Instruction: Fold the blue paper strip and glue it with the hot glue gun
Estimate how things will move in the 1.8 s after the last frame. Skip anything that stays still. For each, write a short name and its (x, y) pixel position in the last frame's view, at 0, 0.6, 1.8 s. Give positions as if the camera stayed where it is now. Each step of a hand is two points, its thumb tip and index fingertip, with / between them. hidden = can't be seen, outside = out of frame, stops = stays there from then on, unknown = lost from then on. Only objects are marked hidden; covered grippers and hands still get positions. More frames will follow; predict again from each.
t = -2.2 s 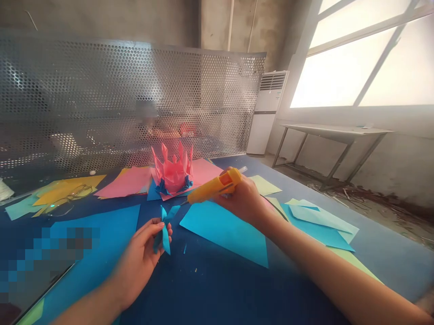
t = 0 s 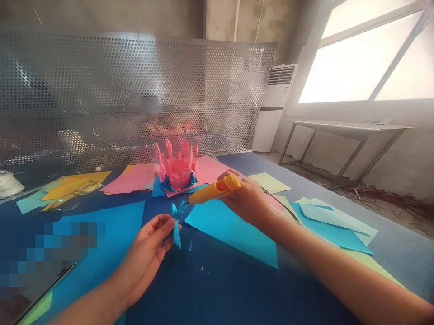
yellow hot glue gun: (216, 190) (210, 201) (209, 204)
right hand: (213, 188)/(215, 181) (208, 195)/(210, 189) (207, 197)/(209, 191)

